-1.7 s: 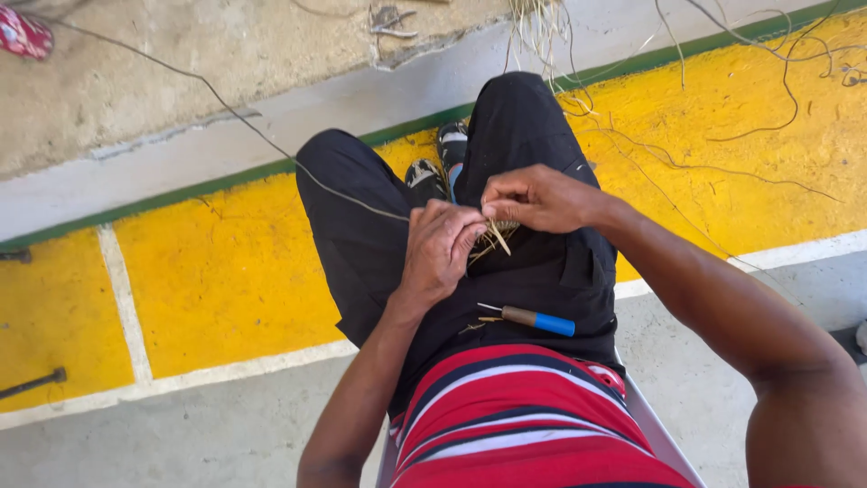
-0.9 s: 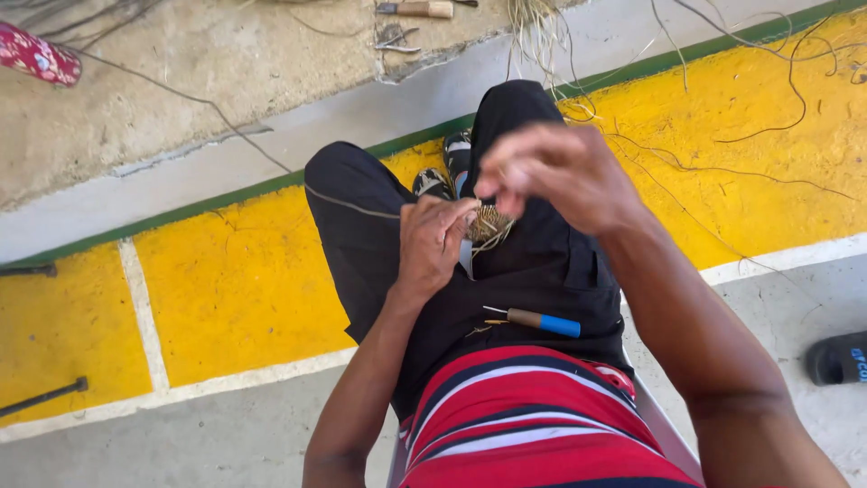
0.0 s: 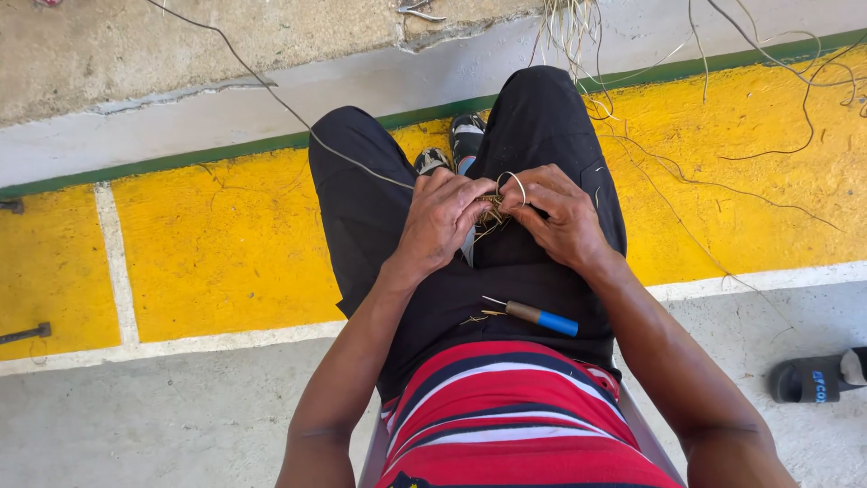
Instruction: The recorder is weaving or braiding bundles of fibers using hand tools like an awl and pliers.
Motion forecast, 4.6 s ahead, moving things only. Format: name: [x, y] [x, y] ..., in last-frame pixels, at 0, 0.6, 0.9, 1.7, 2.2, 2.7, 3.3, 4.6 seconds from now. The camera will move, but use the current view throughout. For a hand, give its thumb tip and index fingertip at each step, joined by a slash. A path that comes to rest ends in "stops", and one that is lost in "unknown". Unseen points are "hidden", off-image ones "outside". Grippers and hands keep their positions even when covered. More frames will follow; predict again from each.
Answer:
small woven fiber disc with loose strands: [489, 207] [497, 208] [500, 204] [499, 203] [501, 205] [502, 197] [501, 203] [507, 197]
awl with blue and brown handle: [539, 317] [550, 260] [540, 245] [539, 231] [536, 233] [542, 240] [538, 245] [536, 229]
left hand: [490, 209]/[492, 185] [502, 204]/[491, 192] [502, 205]/[491, 199] [503, 206]/[490, 191] [512, 206]/[505, 193] [505, 204]/[503, 196] [510, 212]/[506, 200] [511, 206]/[511, 192]
right hand: [507, 210]/[509, 201] [531, 274]/[529, 242] [520, 242]/[521, 207] [521, 235]/[516, 207] [530, 235]/[525, 207] [520, 237]/[517, 202] [529, 229]/[519, 206] [535, 229]/[522, 202]

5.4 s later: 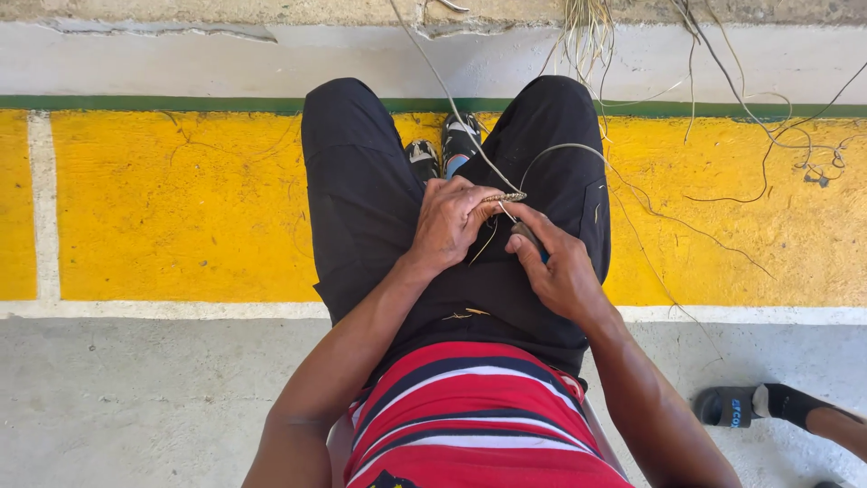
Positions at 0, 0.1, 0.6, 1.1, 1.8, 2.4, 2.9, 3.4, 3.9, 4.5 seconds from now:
awl with blue and brown handle: [532, 243] [532, 242] [523, 228] [523, 231] [525, 225] [522, 224] [503, 326] stops
left hand: [496, 208]/[501, 195] [495, 211]/[503, 197] [496, 206]/[498, 192] [494, 211]/[500, 194] [496, 210]/[506, 190] [499, 214]/[505, 192] [486, 196]/[490, 183] [496, 223]/[490, 202] [509, 220]/[482, 218] [495, 207]/[506, 195]
right hand: [514, 239]/[508, 204] [511, 241]/[507, 207] [515, 230]/[506, 203] [509, 233]/[506, 206] [516, 229]/[509, 206] [514, 232]/[504, 209] [528, 244]/[535, 229] [514, 221]/[520, 208] [516, 224]/[524, 214] [515, 215]/[522, 203]

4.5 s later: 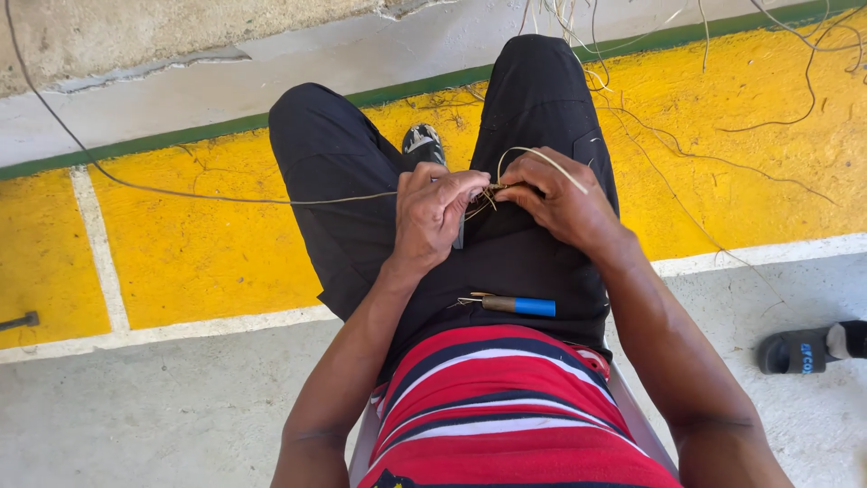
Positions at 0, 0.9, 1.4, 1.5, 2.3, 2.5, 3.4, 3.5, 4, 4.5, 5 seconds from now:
small woven fiber disc with loose strands: [489, 191] [484, 178] [477, 181] [477, 182] [488, 187] [483, 184] [487, 184] [481, 179] [474, 182] [473, 184] [487, 185]
left hand: [477, 190]/[484, 176] [469, 175]/[491, 154] [471, 172]/[489, 153] [470, 171]/[488, 152] [481, 175]/[476, 169] [478, 173]/[475, 170] [480, 173]/[479, 167] [475, 169]/[479, 161] [467, 168]/[480, 154] [466, 169]/[477, 154] [474, 177]/[469, 168]
right hand: [501, 194]/[506, 181] [531, 245]/[524, 215] [505, 185]/[507, 178] [503, 183]/[504, 178] [501, 154]/[493, 153] [489, 151]/[487, 152] [508, 86]/[512, 82] [525, 110]/[526, 106] [499, 189]/[501, 178] [494, 181]/[495, 172] [503, 149]/[497, 149]

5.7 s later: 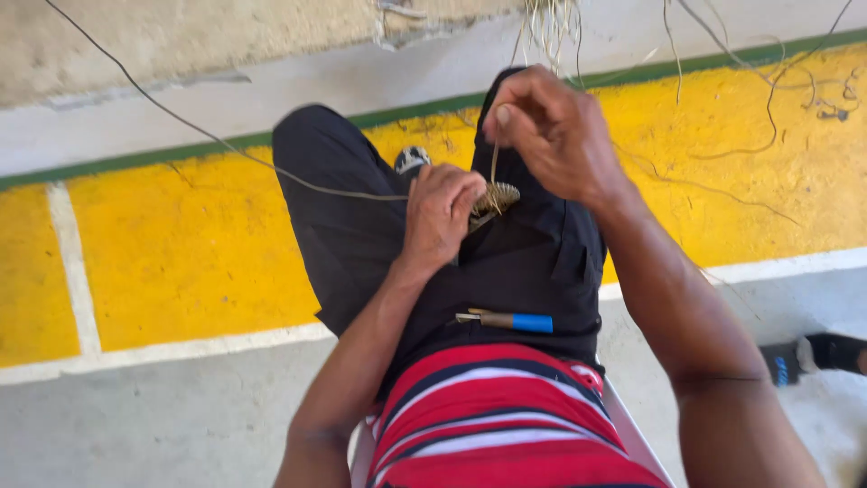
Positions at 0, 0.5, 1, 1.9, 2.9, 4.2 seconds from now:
right hand: [505, 105]/[507, 108] [514, 215]/[515, 191] [506, 198]/[508, 188] [494, 177]/[484, 175] [527, 187]/[520, 183] [497, 196]/[500, 184]

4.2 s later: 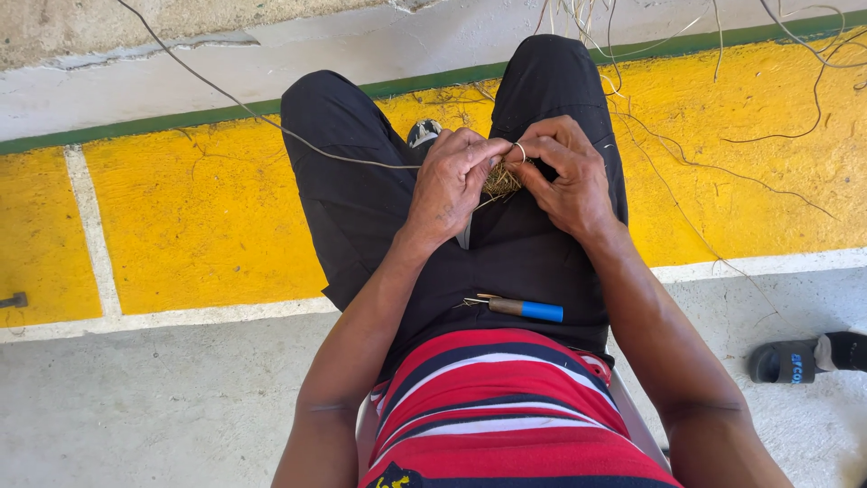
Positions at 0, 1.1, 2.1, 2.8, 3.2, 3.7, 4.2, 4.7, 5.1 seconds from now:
awl with blue and brown handle: [523, 309] [523, 309] [523, 309] [523, 309] [523, 309] [523, 309] [516, 305] [529, 226] [529, 239]
left hand: [490, 160]/[506, 145] [501, 160]/[502, 151] [494, 162]/[511, 146] [490, 162]/[505, 148] [494, 176]/[494, 165] [501, 182]/[497, 165] [506, 174]/[499, 157] [507, 182]/[499, 174] [511, 191]/[506, 185]
right hand: [511, 170]/[514, 157] [517, 131]/[514, 138] [524, 169]/[533, 157] [531, 202]/[547, 173] [513, 178]/[517, 165] [522, 182]/[524, 168] [516, 312]/[514, 288] [524, 227]/[526, 196] [523, 225]/[520, 199]

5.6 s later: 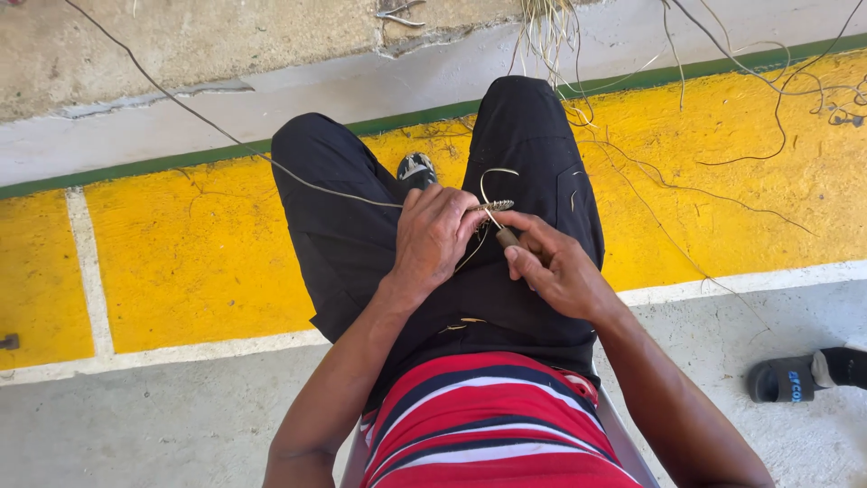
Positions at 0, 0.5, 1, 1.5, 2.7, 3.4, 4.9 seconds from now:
awl with blue and brown handle: [515, 248] [514, 237] [512, 238] [513, 243] [494, 323] stops
left hand: [485, 212]/[473, 208] [487, 207]/[483, 189] [485, 212]/[487, 191] [485, 213]/[488, 191] [475, 205]/[480, 193] [460, 196]/[475, 176] [469, 203]/[491, 187]
right hand: [509, 250]/[497, 211] [511, 246]/[495, 205] [509, 239]/[494, 211] [506, 242]/[495, 212] [506, 177]/[506, 178] [492, 195]/[497, 185] [490, 184]/[486, 179]

